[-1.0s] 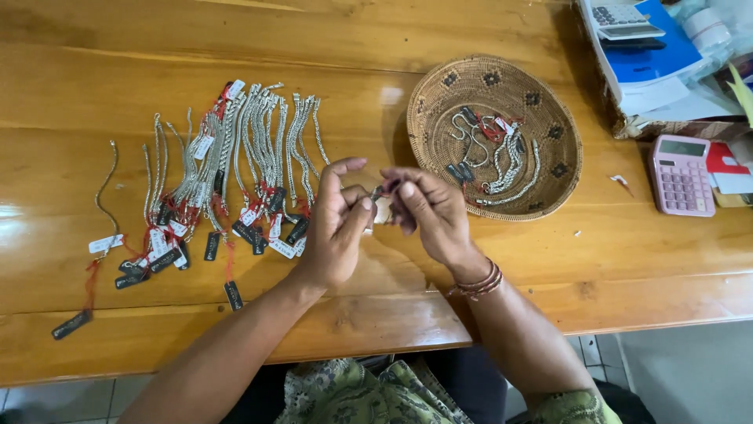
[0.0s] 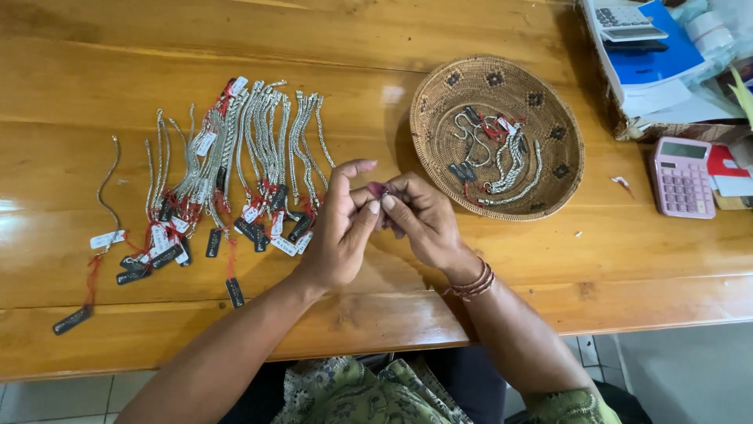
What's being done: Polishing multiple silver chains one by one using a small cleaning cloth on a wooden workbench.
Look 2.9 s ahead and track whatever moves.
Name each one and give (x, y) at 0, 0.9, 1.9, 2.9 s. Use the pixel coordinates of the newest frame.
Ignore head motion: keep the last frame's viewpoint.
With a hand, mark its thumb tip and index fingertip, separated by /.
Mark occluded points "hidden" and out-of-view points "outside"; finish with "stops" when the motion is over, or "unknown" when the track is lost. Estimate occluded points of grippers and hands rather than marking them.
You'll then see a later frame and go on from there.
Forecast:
left hand: (374, 201)/(378, 163) (390, 202)/(396, 212) (377, 207)/(376, 208) (378, 206)/(372, 222)
right hand: (387, 198)/(382, 200) (400, 185)/(392, 192) (393, 187)/(384, 193) (387, 195)/(388, 204)

